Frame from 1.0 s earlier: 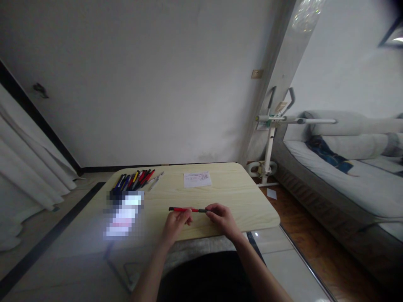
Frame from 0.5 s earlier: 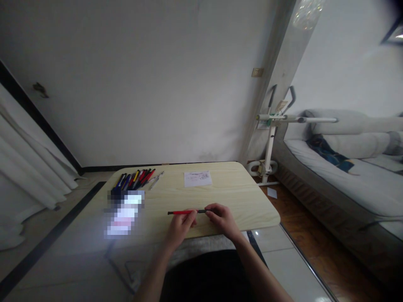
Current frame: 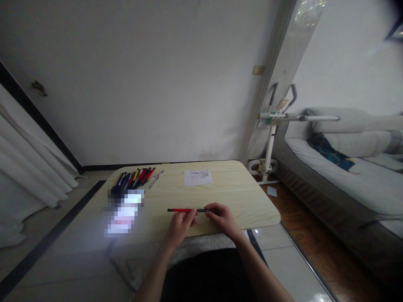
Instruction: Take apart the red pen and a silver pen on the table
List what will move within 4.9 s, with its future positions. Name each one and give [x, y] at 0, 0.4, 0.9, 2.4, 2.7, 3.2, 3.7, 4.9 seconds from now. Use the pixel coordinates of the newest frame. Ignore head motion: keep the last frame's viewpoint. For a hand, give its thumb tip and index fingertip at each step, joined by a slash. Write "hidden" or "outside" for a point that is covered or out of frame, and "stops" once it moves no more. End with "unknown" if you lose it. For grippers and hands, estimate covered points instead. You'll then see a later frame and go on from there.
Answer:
left hand: [195, 211]/[198, 216] [192, 208]/[197, 215] [192, 209]/[197, 216] [189, 208]/[192, 222] stops
right hand: [207, 213]/[206, 210] [207, 214]/[206, 210] [207, 214]/[205, 211] [205, 216]/[205, 213] [206, 214]/[205, 214] [204, 216]/[205, 212] [204, 216]/[203, 209] [204, 216]/[204, 222]

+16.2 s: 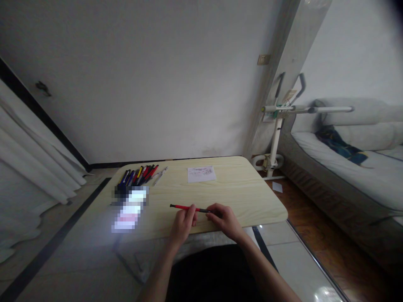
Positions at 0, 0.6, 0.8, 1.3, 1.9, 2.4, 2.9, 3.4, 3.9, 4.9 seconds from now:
right hand: [208, 215]/[207, 214] [208, 216]/[207, 215] [208, 217]/[206, 216] [208, 216]/[207, 222] [208, 215]/[206, 216] [208, 215]/[206, 218] [207, 218]/[207, 217] [207, 217]/[207, 221] [207, 216]/[207, 222] [206, 218]/[208, 224]

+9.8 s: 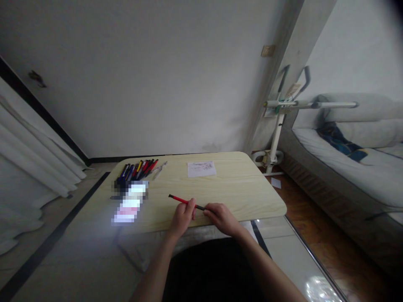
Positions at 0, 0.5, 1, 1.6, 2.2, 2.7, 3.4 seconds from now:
right hand: [205, 212]/[208, 219] [204, 213]/[204, 213] [205, 211]/[206, 218] [206, 214]/[207, 214] [206, 212]/[205, 217] [204, 214]/[205, 213] [206, 208]/[205, 207]

